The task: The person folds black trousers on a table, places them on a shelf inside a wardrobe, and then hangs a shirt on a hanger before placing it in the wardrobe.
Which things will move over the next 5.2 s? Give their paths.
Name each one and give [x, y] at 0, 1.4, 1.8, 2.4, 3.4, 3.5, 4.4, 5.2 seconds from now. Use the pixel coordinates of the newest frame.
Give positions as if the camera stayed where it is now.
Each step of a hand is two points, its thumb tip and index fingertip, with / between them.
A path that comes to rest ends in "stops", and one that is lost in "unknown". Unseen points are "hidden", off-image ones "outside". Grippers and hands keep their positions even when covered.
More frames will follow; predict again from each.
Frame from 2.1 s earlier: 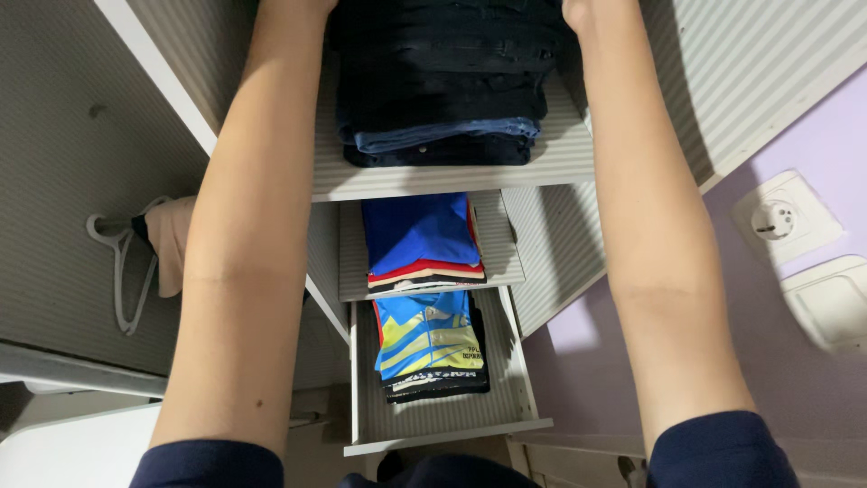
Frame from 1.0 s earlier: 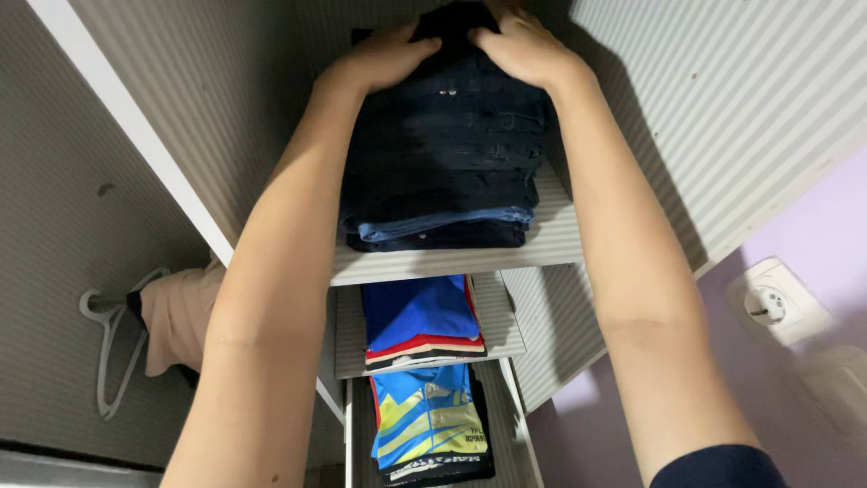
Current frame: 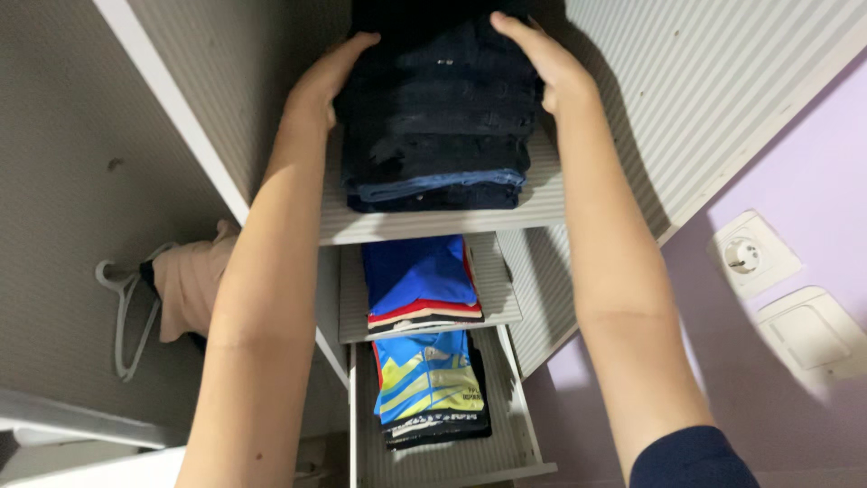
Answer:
folded black trousers: [436, 34] [438, 69] hidden hidden hidden hidden hidden hidden
peach short-sleeved shirt: [190, 285] [190, 285] [190, 285] [190, 285] [190, 285] [190, 285] [190, 285] [187, 314]

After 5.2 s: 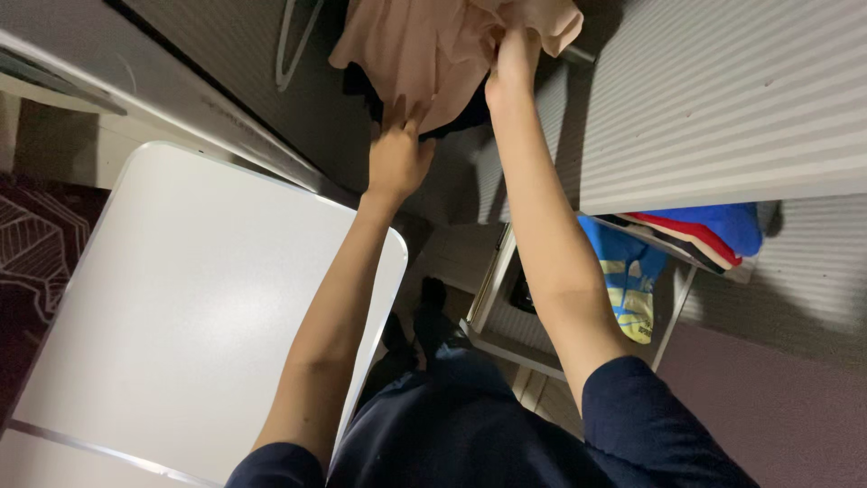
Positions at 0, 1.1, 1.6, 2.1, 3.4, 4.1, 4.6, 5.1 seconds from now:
peach short-sleeved shirt: [433, 47] [398, 164] [389, 436] outside outside outside outside outside
left hand: [430, 143]/[421, 99] [385, 162]/[391, 143] [402, 369]/[426, 347] [373, 430]/[377, 404] outside outside outside outside
right hand: [507, 13]/[502, 27] [453, 170]/[431, 160] [417, 308]/[409, 267] outside/[375, 423] outside outside outside outside

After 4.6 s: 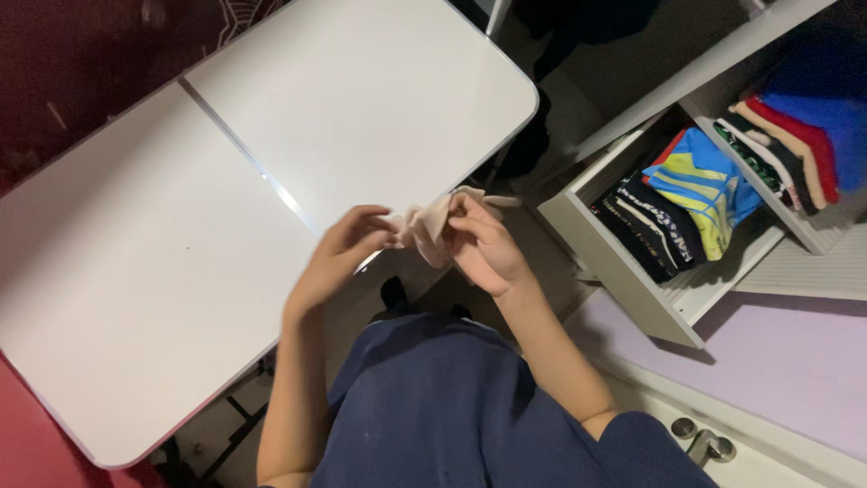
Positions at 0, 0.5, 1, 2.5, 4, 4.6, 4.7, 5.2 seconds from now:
peach short-sleeved shirt: [433, 228] [416, 209] [372, 222] [406, 196] [460, 241] [448, 193] [431, 185] [385, 131]
left hand: [379, 235]/[384, 216] [405, 181]/[420, 180] [362, 184]/[347, 166] [329, 136]/[328, 143] [434, 264]/[428, 262] [448, 175]/[432, 161] [440, 135]/[431, 136] [313, 73]/[310, 64]
right hand: [455, 220]/[445, 204] [450, 196]/[433, 147] [422, 203]/[423, 203] [489, 133]/[469, 111] [527, 263]/[511, 257] [440, 128]/[427, 95] [430, 104]/[420, 75] [456, 133]/[465, 123]

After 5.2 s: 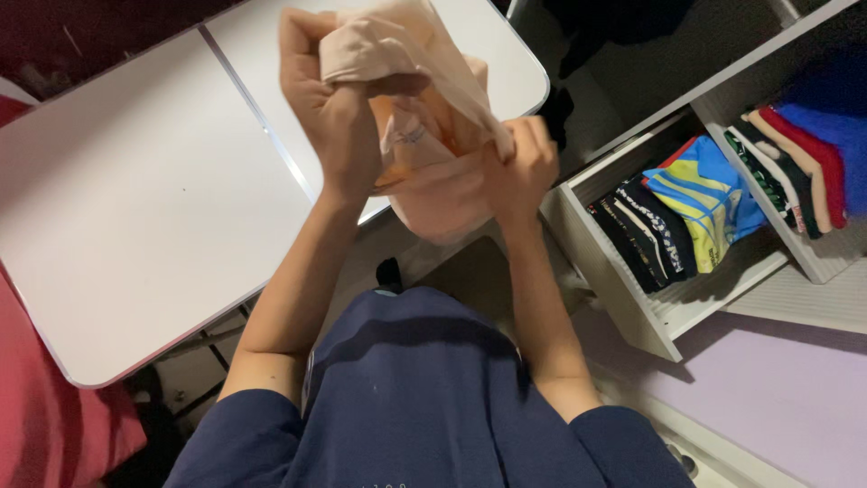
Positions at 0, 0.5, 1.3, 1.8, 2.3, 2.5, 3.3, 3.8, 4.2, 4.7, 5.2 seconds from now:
peach short-sleeved shirt: [423, 122] [482, 128] [402, 197] [363, 247] [316, 121] [339, 117] [335, 118] [351, 129] [362, 124] [351, 127] [359, 130]
left hand: [361, 50]/[361, 41] [439, 162]/[412, 82] [275, 173]/[261, 200] [178, 308]/[176, 284] [180, 32]/[147, 17] [227, 125]/[209, 122] [309, 247]/[313, 257] [300, 268]/[308, 272] [355, 276]/[347, 286] [289, 245]/[283, 256] [210, 188]/[220, 194]
right hand: [492, 133]/[504, 125] [493, 49]/[504, 56] [531, 104]/[541, 116] [492, 124]/[495, 118] unknown

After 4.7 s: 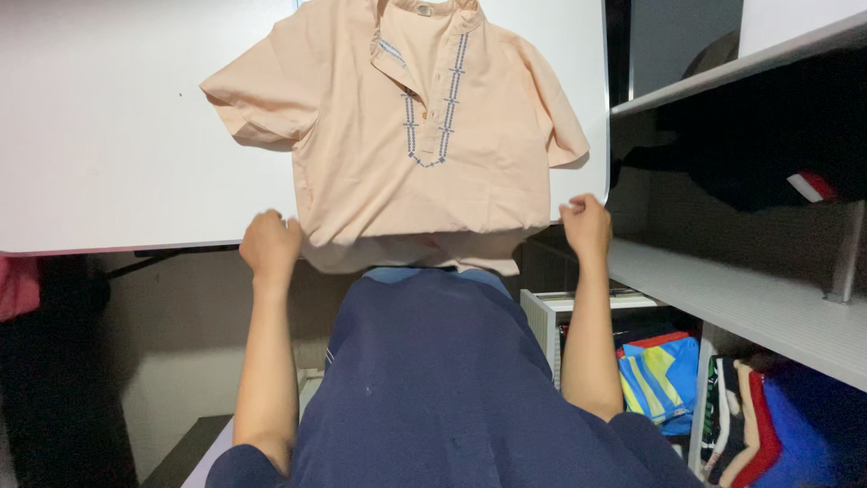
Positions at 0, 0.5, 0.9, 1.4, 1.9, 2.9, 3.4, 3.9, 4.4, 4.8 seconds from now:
peach short-sleeved shirt: [420, 142] [422, 134] [432, 132] [450, 109] stops
white plastic hanger: hidden hidden hidden hidden hidden outside outside outside outside [864, 171]
left hand: [290, 221]/[278, 226] [242, 113]/[248, 123] [242, 124]/[252, 119] [398, 149]/[379, 112] [452, 128]/[436, 92] [851, 127]/outside outside outside outside [725, 190]/[747, 173]
right hand: [563, 207]/[576, 200] [616, 79]/[614, 75] [656, 43]/[668, 18] [489, 156]/[518, 125] [580, 149]/[602, 129] [842, 52]/[848, 45] outside outside outside [831, 210]/[803, 192]

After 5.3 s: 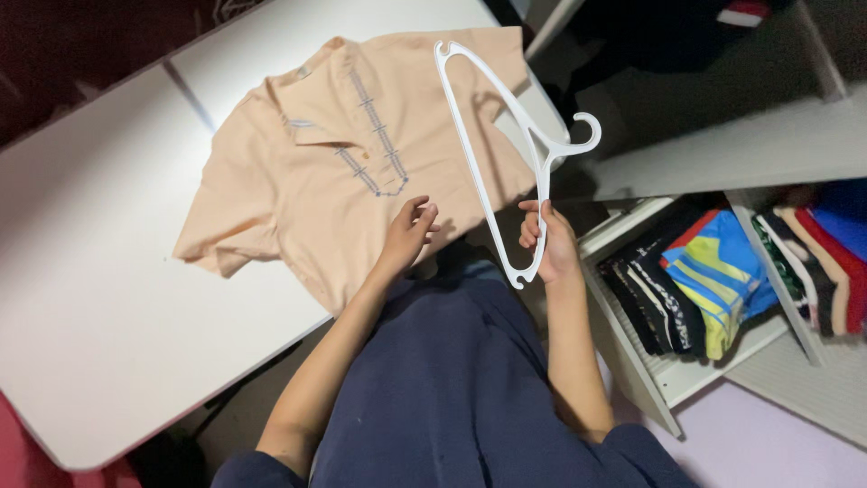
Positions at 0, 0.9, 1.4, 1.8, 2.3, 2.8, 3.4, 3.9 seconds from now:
peach short-sleeved shirt: [366, 176] [366, 176] [350, 215] [351, 231] stops
white plastic hanger: [512, 152] [325, 173] [307, 81] [170, 115] [233, 97] [195, 98] [275, 141] [226, 168]
left hand: [431, 209]/[427, 198] [296, 215]/[287, 216] [216, 160]/[217, 171] [185, 170]/[189, 180] [177, 174]/[182, 187] [188, 177]/[190, 185] [179, 173]/[186, 185] [179, 162]/[164, 164]
right hand: [547, 200]/[522, 207] [370, 163]/[365, 161] [354, 89]/[353, 82] [196, 73]/[199, 73] [225, 56]/[230, 58] [221, 48]/[218, 49] [302, 104]/[295, 100] [217, 150]/[222, 148]

